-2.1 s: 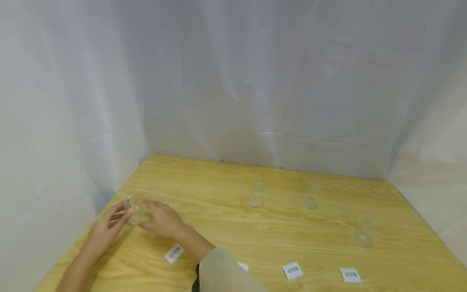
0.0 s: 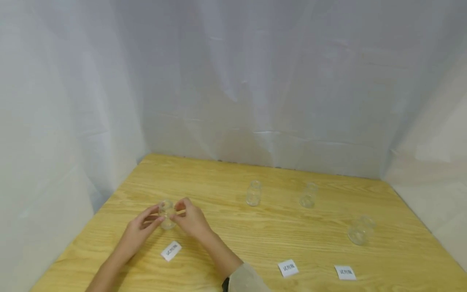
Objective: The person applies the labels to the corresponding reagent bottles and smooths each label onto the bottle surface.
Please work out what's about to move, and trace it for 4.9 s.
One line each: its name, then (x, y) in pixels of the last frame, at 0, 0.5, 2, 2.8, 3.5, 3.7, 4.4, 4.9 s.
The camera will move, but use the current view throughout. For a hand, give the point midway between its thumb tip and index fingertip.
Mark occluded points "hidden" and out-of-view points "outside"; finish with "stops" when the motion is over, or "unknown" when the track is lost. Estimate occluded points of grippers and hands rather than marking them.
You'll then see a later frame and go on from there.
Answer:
clear glass reagent bottle: (167, 215) (174, 214) (183, 214) stops
white printed label: (171, 251) (171, 251) (171, 251) (172, 249) (178, 246) (178, 246) (180, 244) (184, 240)
left hand: (158, 209) (166, 209) (167, 214) (171, 243) (176, 239) (172, 241) (172, 240) (175, 233)
right hand: (169, 209) (176, 210) (185, 219) (173, 243) (181, 241) (181, 240) (182, 239) (185, 233)

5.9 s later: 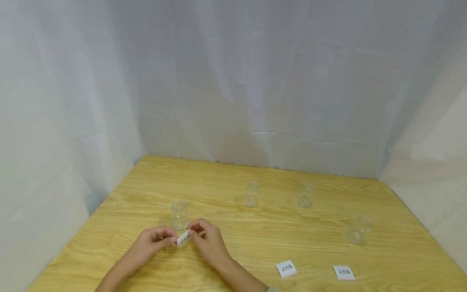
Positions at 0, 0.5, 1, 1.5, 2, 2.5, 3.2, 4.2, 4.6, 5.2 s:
off-white label backing paper: hidden hidden hidden hidden (176, 235) (170, 234) (157, 230) (155, 236) (152, 239) (151, 239)
left hand: (173, 235) (175, 235) (174, 235) (173, 235) (167, 230) (160, 227) (147, 224) (144, 229) stops
right hand: (184, 227) (179, 234) (175, 235) (181, 234) (183, 230) (185, 229) stops

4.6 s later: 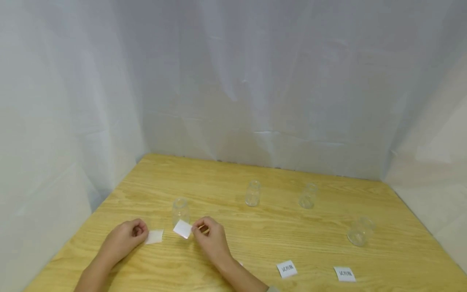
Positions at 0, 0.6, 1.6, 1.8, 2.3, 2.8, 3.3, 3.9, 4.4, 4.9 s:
left hand: (145, 229) (145, 226) (181, 230) (183, 231) (182, 230) (177, 227) (173, 224) (169, 222) stops

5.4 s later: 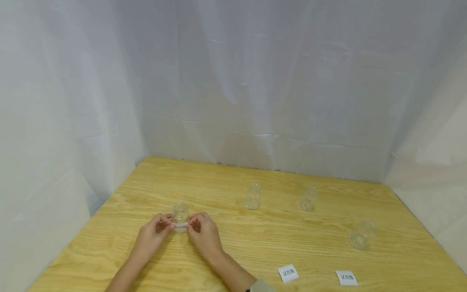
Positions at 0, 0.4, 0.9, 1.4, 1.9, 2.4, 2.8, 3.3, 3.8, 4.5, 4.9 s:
left hand: (169, 223) (170, 222) (168, 220) (172, 213) stops
right hand: (184, 223) (184, 222) (185, 221) (178, 215) stops

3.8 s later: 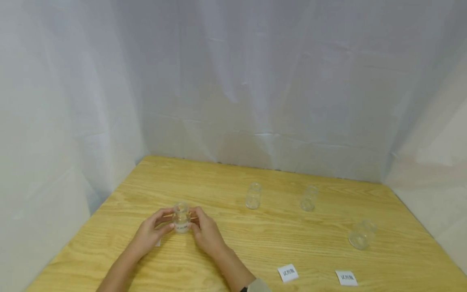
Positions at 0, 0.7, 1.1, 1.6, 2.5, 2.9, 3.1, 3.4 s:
right hand: (184, 215) (178, 215) (180, 216) (181, 216) (183, 217) (184, 215) (185, 214) (194, 209)

